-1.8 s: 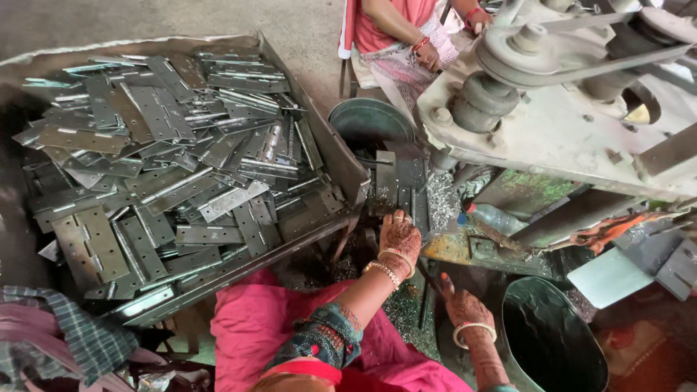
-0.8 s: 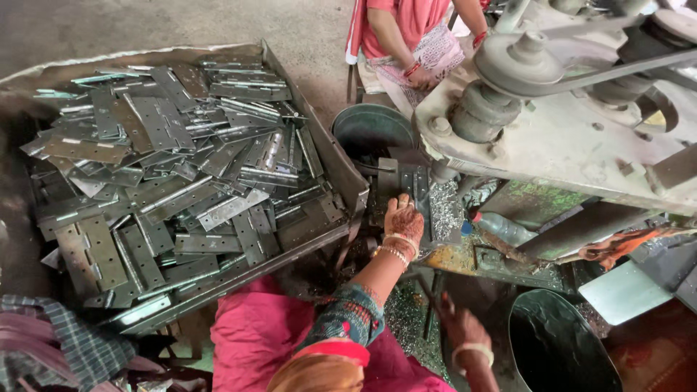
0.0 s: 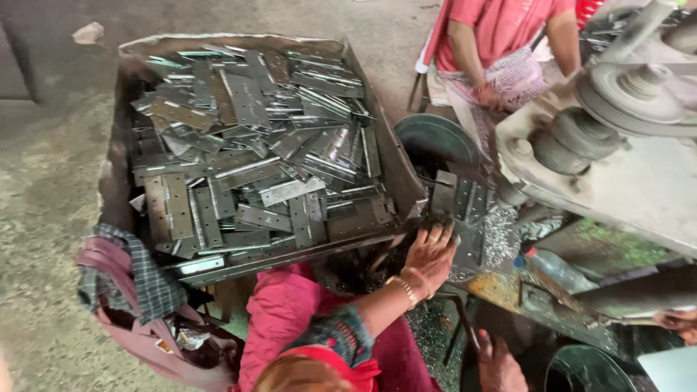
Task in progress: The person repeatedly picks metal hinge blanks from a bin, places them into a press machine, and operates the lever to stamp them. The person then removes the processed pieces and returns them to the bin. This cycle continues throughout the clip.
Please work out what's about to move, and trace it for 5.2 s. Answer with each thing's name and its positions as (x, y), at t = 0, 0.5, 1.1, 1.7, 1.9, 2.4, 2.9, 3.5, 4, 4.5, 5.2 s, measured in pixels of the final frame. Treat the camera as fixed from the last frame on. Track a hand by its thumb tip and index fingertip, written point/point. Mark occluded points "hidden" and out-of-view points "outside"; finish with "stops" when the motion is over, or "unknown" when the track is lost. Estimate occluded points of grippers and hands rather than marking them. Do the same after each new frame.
metal machine lever: (467, 324) (488, 316) (480, 314) (460, 321) (457, 321) (465, 316) (470, 316) (457, 326) (462, 305) (464, 308) (469, 319)
steel hinge: hidden (349, 147) (462, 238) (463, 239) (462, 235) (466, 226) (469, 214) (472, 205) (470, 262) (461, 248) (465, 233)
left hand: (449, 254)/(455, 234) (358, 170)/(356, 166) (458, 260)/(465, 256) (453, 261)/(450, 249) (453, 255)/(451, 248) (454, 261)/(453, 248) (456, 248)/(455, 237) (459, 234)/(460, 219) (459, 279)/(464, 273) (449, 267)/(445, 257) (453, 261)/(451, 252)
right hand: (484, 326)/(494, 331) (521, 307)/(530, 307) (515, 300)/(517, 300) (480, 329)/(479, 357) (472, 329)/(476, 352) (480, 320)/(484, 342) (486, 321)/(492, 348) (466, 336)/(470, 359) (476, 308)/(481, 329) (478, 314)/(484, 339) (483, 325)/(494, 341)

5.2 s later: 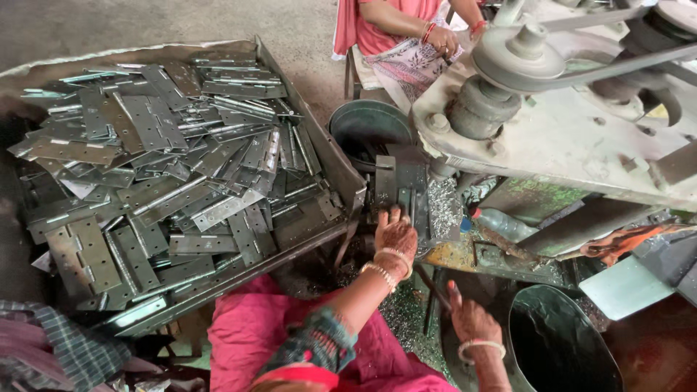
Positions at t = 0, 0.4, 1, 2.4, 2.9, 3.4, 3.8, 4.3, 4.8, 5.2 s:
metal machine lever: (435, 289) (429, 296) (433, 289) hidden (435, 282) (424, 287) (425, 298) (426, 305) (426, 298) (422, 301)
steel hinge: (412, 210) (411, 197) (410, 183) (409, 175) (409, 175) (409, 175) (409, 175) hidden hidden hidden
steel hinge: hidden hidden hidden (302, 192) (408, 219) (408, 213) (410, 214) (410, 192) (409, 181) (411, 180)
left hand: (408, 239)/(405, 231) (408, 228)/(408, 213) (407, 208)/(402, 203) (316, 210)/(313, 210) (409, 253)/(416, 231) (404, 243)/(402, 234) (404, 242)/(404, 224) (409, 217)/(407, 205) (407, 204)/(404, 197) (403, 203)/(405, 185)
right hand: (447, 291)/(461, 302) (444, 294)/(454, 316) (450, 294)/(461, 312) unknown

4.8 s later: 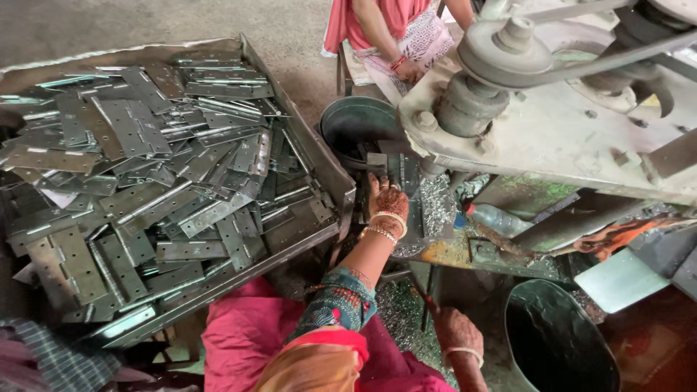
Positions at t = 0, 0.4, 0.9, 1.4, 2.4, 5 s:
metal machine lever: (423, 294) (419, 297) (421, 274) (418, 272) (420, 285) hidden
steel hinge: (402, 177) (404, 176) (403, 237) (401, 217) (403, 208) (399, 170)
left hand: (401, 200)/(398, 194) (396, 200)/(398, 181) (400, 250)/(404, 244) (401, 237)/(397, 230) (400, 236)/(400, 227) (232, 209)/(233, 194)
right hand: (431, 300)/(442, 321) (430, 302)/(439, 308) (430, 268)/(443, 287) (430, 274)/(443, 291) (438, 290)/(445, 309) unknown

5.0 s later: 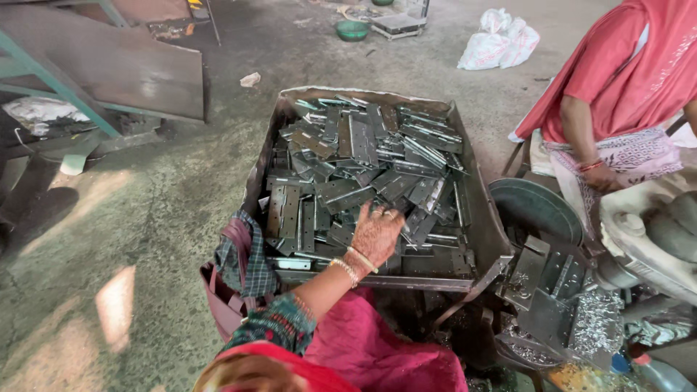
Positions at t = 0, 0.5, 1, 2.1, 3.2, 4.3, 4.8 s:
steel hinge: hidden (386, 235) (401, 230) (547, 317) (564, 295) (586, 300) (549, 316)
left hand: (390, 233)/(396, 222) (401, 254)/(395, 237) (412, 255)/(411, 241) (530, 346)/(529, 329) (552, 323)/(556, 308) (583, 351)/(589, 332) (525, 349)/(522, 344)

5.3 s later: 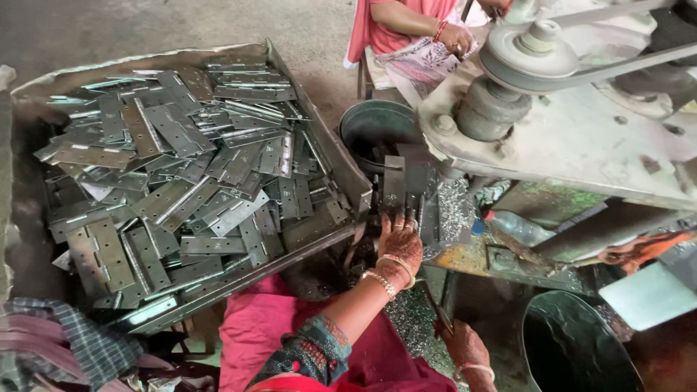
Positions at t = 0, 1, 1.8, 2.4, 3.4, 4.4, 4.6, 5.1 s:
metal machine lever: (437, 308) (442, 286) (444, 300) (456, 284) (435, 294) (433, 305) (439, 290) (440, 295)
steel hinge: (418, 216) (422, 194) (419, 180) (419, 180) (419, 180) hidden hidden hidden
steel hinge: hidden hidden hidden (301, 194) (416, 217) (421, 193) (419, 188) (420, 183)
left hand: (415, 242)/(413, 227) (419, 226)/(415, 220) (410, 226)/(412, 205) (311, 195)/(298, 186) (412, 250)/(409, 246) (418, 224)/(417, 211) (415, 217)/(414, 206) (415, 211)/(414, 196)
right hand: (439, 324)/(452, 328) (448, 314)/(457, 313) (451, 309)/(461, 305) (479, 269)/(485, 268) (448, 300)/(457, 317) (443, 310)/(450, 334) (453, 305)/(459, 306) (455, 298)/(457, 320)

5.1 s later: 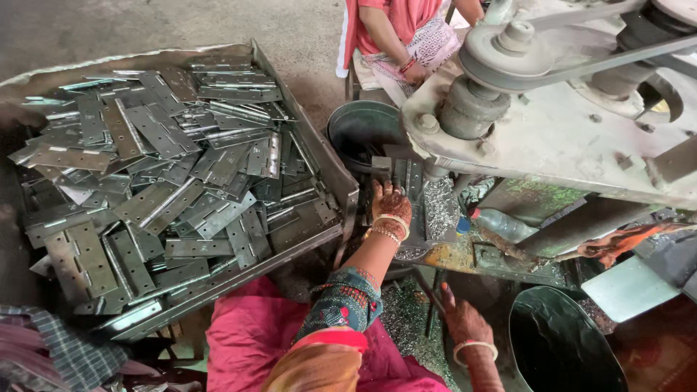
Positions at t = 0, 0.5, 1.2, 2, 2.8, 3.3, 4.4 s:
metal machine lever: (429, 293) (426, 282) (427, 280) (427, 309) (426, 295) (432, 304) (427, 274)
steel hinge: (407, 183) (407, 212) (405, 220) (407, 202) (406, 180) (412, 177) (403, 177)
left hand: (403, 210)/(401, 196) (403, 241)/(398, 216) (400, 249)/(398, 236) (403, 235)/(401, 224) (404, 212)/(401, 200) (408, 205)/(404, 189) (262, 213)/(247, 195)
right hand: (443, 295)/(446, 317) (438, 301)/(451, 306) (432, 297)/(448, 298) (430, 316)/(444, 319) (432, 310)/(448, 316) (431, 306)/(447, 313) (444, 276)/(455, 270)

